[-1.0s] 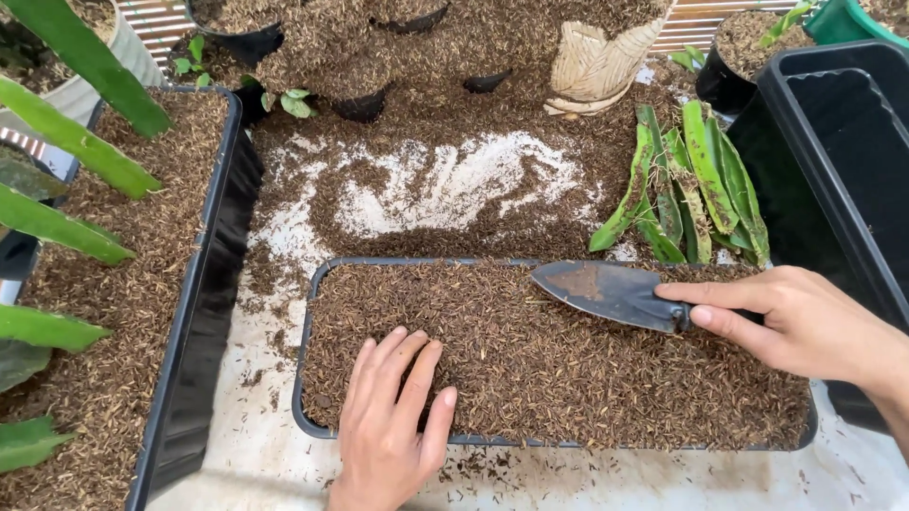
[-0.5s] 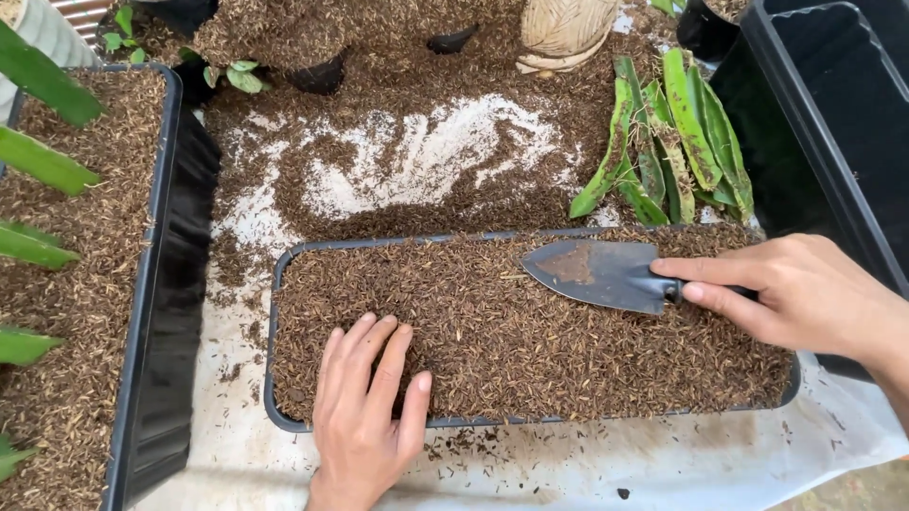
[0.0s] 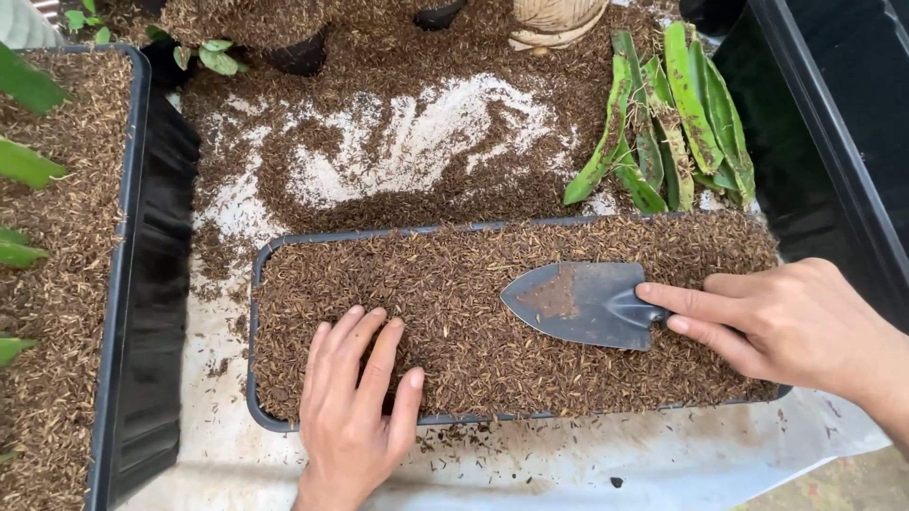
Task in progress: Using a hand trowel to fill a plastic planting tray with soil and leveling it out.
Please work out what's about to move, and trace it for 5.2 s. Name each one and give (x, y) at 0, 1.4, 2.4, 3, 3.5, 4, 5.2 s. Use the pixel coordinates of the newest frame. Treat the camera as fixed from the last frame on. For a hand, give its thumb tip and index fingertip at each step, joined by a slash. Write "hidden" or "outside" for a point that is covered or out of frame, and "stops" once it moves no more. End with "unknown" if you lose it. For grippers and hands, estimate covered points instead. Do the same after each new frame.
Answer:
metal hand trowel with black handle: (608, 304) (580, 286) (501, 258) (522, 223) (556, 269) (547, 274) (595, 340)
left hand: (415, 369)/(398, 323) (418, 374)/(400, 328) (536, 428)/(512, 324) (460, 301)/(478, 227) (513, 287)/(548, 257) (505, 298)/(532, 262) (490, 353)/(575, 325)
right hand: (682, 325)/(641, 284) (651, 308)/(611, 269) (572, 342)/(595, 298) (753, 315)/(727, 301) (742, 220)/(736, 203) (741, 220)/(734, 209) (737, 220)/(731, 209)

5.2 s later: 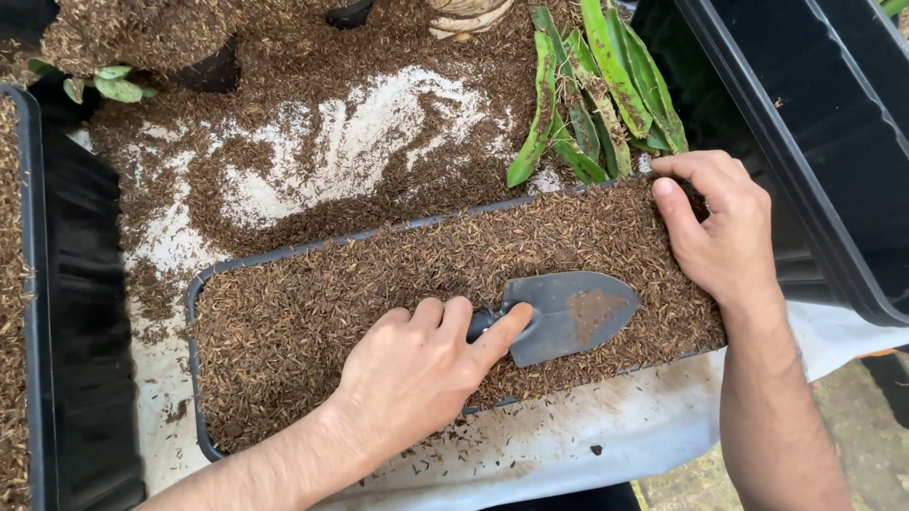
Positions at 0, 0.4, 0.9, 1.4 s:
metal hand trowel with black handle: (543, 318) (551, 328) (572, 313) (510, 327)
left hand: (442, 348)/(521, 306) (459, 368)/(532, 317) (491, 351)/(554, 300) (430, 370)/(492, 316)

